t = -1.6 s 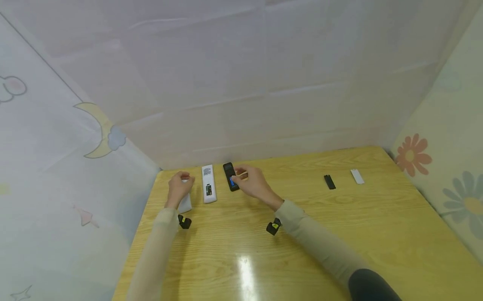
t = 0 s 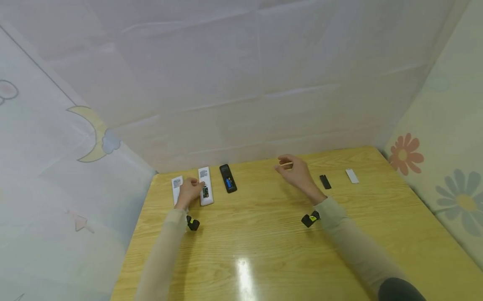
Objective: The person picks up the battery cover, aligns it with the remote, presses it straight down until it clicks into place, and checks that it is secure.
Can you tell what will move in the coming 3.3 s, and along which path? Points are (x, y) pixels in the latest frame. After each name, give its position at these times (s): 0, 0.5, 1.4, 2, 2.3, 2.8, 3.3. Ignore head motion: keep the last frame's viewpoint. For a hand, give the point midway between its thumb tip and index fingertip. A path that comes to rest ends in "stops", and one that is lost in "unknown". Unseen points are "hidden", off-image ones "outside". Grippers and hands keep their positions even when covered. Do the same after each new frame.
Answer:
right hand: (281, 163) (291, 162) (313, 157) (322, 159) (323, 161) (326, 168) (328, 175)

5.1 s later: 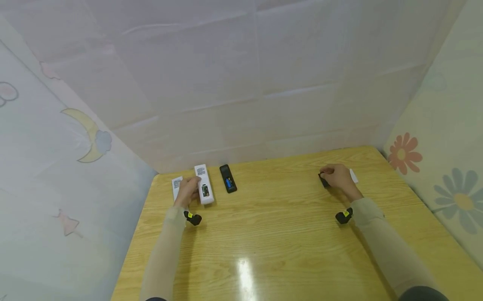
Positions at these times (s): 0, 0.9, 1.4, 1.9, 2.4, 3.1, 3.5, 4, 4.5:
white remote with open battery compartment: (204, 185) (209, 183) (211, 182) (214, 183) (220, 183) (224, 181) (230, 179) (233, 179) (239, 180)
black battery cover: (324, 180) (318, 175) (311, 174) (305, 173) (299, 174) (291, 170) (288, 169) (285, 169) (281, 170)
left hand: (203, 179) (208, 177) (212, 175) (216, 175) (220, 176) (224, 173) (231, 172) (234, 172) (240, 173)
right hand: (327, 173) (320, 168) (314, 166) (310, 167) (305, 167) (297, 163) (294, 162) (290, 162) (286, 163)

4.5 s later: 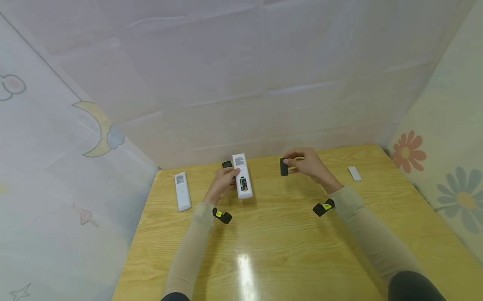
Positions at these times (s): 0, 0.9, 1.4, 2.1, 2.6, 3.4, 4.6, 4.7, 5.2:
white remote with open battery compartment: (242, 176) (248, 175) (255, 175) (257, 174) (250, 174) (224, 177) (216, 184) (212, 180) (212, 180)
black battery cover: (284, 166) (279, 169) (276, 170) (269, 172) (271, 172) (275, 173) (280, 172) stops
left hand: (244, 169) (251, 168) (257, 167) (259, 166) (255, 168) (224, 174) (211, 178) (213, 173) (226, 169)
right hand: (289, 160) (285, 162) (280, 163) (274, 165) (276, 164) (281, 166) (286, 166) stops

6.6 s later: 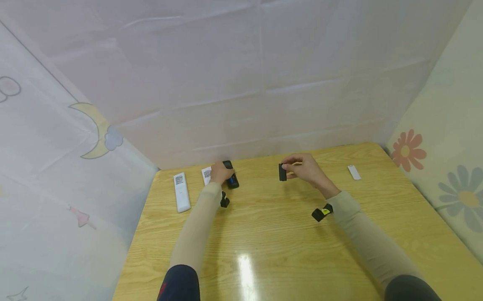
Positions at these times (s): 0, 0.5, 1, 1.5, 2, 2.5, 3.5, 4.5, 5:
black remote: (231, 175) (233, 174) (232, 173) (232, 174) (235, 174) (239, 176) (252, 177) (259, 178) (263, 178)
black battery cover: (282, 172) (284, 171) (283, 171) (280, 171) (278, 171) (275, 171) (273, 173) (268, 175) (266, 178)
left hand: (234, 169) (233, 169) (232, 168) (231, 168) (235, 168) (240, 168) (251, 169) (259, 169) (264, 169)
right hand: (288, 166) (289, 165) (288, 164) (286, 164) (283, 164) (280, 164) (278, 166) (273, 169) (271, 171)

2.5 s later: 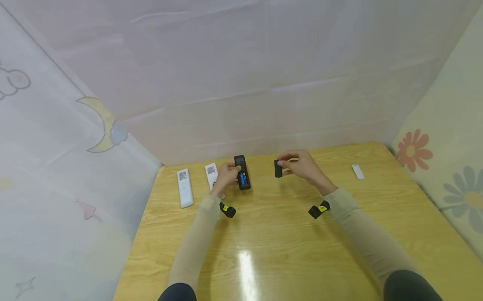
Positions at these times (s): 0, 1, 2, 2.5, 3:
black remote: (242, 172) (254, 174) (261, 175) (265, 174) (267, 174)
black battery cover: (278, 169) (276, 170) (271, 173) (269, 175) (268, 177)
left hand: (243, 165) (254, 167) (262, 167) (267, 167) (268, 166)
right hand: (283, 162) (281, 164) (277, 166) stops

